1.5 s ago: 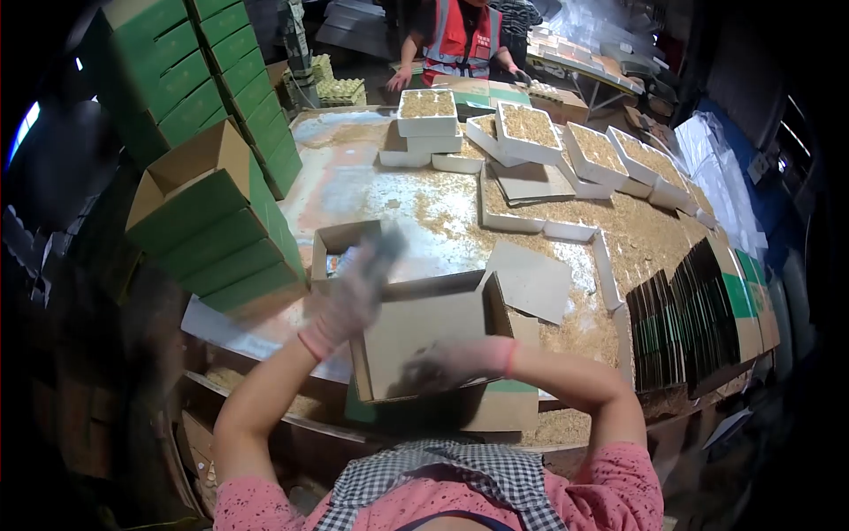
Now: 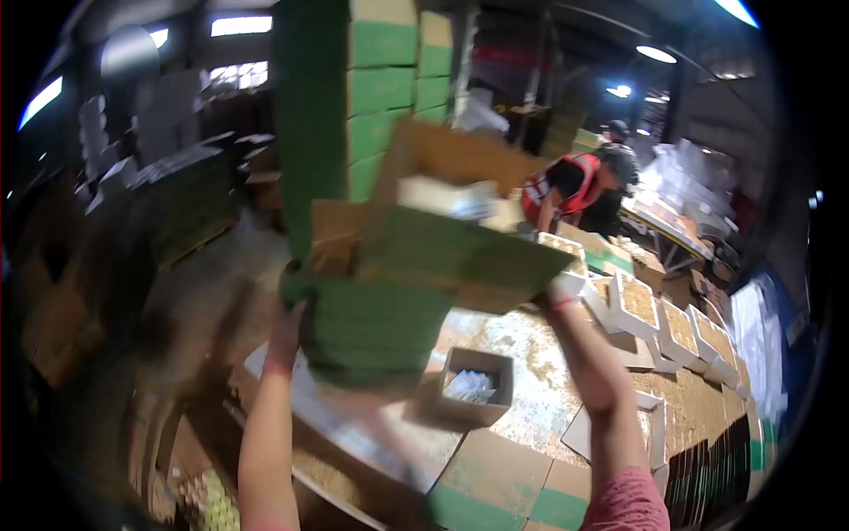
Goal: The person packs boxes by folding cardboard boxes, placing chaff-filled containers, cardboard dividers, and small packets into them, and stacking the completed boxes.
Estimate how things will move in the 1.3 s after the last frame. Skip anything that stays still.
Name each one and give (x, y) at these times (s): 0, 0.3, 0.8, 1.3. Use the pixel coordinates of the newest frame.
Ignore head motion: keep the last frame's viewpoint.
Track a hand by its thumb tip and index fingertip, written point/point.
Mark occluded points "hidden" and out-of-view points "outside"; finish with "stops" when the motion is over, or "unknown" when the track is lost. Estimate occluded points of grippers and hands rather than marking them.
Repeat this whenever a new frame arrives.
open green cardboard box: (458, 226) (375, 225) (369, 220) (369, 220)
small plastic packet: (472, 202) (371, 208) hidden hidden
flattened green and brown box: (515, 489) (515, 489) (537, 498) (673, 461)
cardboard divider sheet: (428, 196) (338, 204) hidden hidden
left hand: (303, 302)/(288, 278) (291, 301)/(274, 282) (475, 456)/(449, 438) (534, 453)/(498, 430)
right hand: (514, 233)/(510, 216) (440, 254)/(421, 239) (575, 499)/(595, 488) (650, 444)/(652, 426)

